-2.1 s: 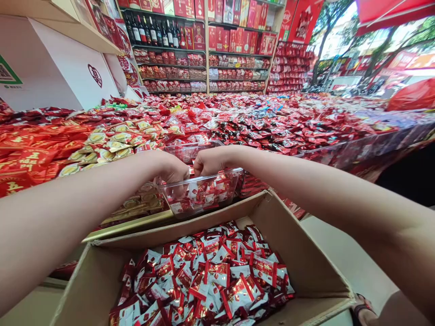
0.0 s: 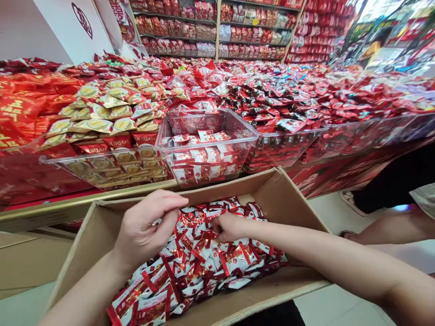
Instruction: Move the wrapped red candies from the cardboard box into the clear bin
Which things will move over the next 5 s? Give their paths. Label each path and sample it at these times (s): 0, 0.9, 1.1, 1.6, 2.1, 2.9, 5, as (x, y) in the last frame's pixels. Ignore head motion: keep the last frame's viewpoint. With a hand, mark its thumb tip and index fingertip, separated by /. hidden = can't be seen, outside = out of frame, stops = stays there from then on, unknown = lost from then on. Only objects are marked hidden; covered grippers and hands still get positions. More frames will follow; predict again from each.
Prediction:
red and white wrapped candy: hidden hidden (195, 227) (198, 217) (209, 190) (193, 138) hidden
left hand: (178, 212)/(194, 207) (179, 218)/(188, 216) (190, 227)/(195, 211) (193, 224)/(200, 211) (185, 215)/(192, 207) (188, 152)/(200, 144) (210, 135)/(210, 137)
right hand: (218, 242)/(218, 233) (206, 256)/(206, 244) (199, 229)/(202, 236) (206, 218)/(200, 214) (228, 189)/(217, 186) (203, 146)/(202, 147) (229, 227)/(227, 227)

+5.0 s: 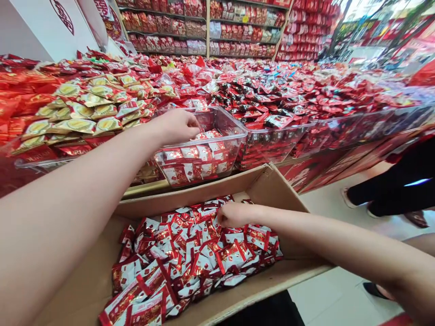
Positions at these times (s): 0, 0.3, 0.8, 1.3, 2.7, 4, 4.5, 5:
red and white wrapped candy: hidden hidden (192, 244) (200, 124) (194, 131) hidden hidden hidden
left hand: (199, 134)/(199, 136) (187, 121)/(196, 107) (187, 245)/(192, 241) unknown
right hand: (222, 226)/(221, 225) (206, 229)/(209, 223) (200, 232)/(202, 226) (213, 118)/(210, 115) (213, 149)/(209, 147) (214, 154)/(217, 150) (202, 112)/(194, 118) (181, 242)/(182, 235)

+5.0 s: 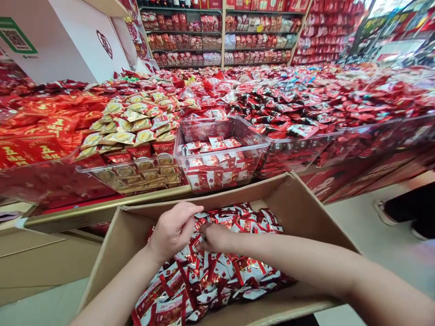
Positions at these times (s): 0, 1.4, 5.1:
left hand: (193, 219)/(205, 210) (202, 205)/(204, 220) (191, 234)/(190, 234)
right hand: (202, 245)/(202, 238) (219, 213)/(231, 230) (221, 240)/(213, 244)

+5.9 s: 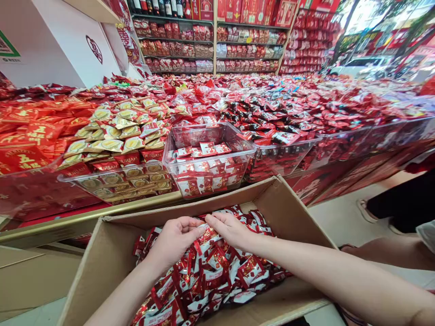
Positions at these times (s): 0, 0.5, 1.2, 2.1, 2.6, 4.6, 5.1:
red and white wrapped candy: (206, 234) (207, 223) (200, 233) (196, 153) (200, 150) hidden hidden
left hand: (206, 227)/(206, 228) (204, 224)/(206, 233) (196, 222)/(195, 211) (191, 225)/(198, 229) (196, 238)/(203, 238) unknown
right hand: (207, 216)/(213, 230) (215, 210)/(219, 221) (205, 226)/(215, 245) (199, 152)/(203, 152) (200, 166)/(204, 160) (199, 147)/(194, 146) (222, 152)/(220, 153)

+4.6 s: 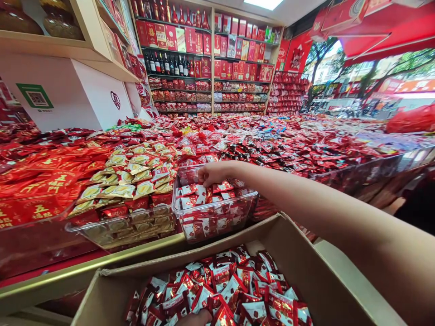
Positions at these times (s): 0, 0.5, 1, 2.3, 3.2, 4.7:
red and white wrapped candy: hidden hidden hidden (218, 276) (208, 190) hidden
right hand: (207, 186)/(202, 185) (228, 191)/(225, 191) (212, 178)/(212, 179) (223, 259)/(223, 266) (205, 178)/(201, 180) (220, 290)/(223, 286)

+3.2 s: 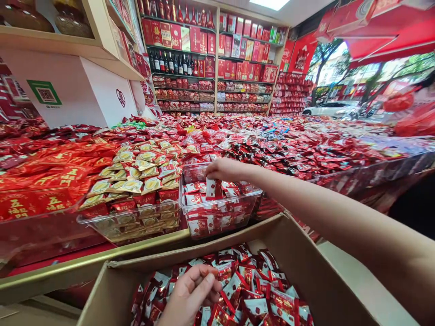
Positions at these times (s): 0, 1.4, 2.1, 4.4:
red and white wrapped candy: hidden (224, 322) (225, 277) hidden
left hand: (215, 272)/(217, 274) (224, 323)/outside (220, 270)/(235, 286) (223, 288)/(226, 286)
right hand: (210, 175)/(207, 178) (225, 283)/(227, 280) (233, 269)/(240, 276) (217, 185)/(219, 184)

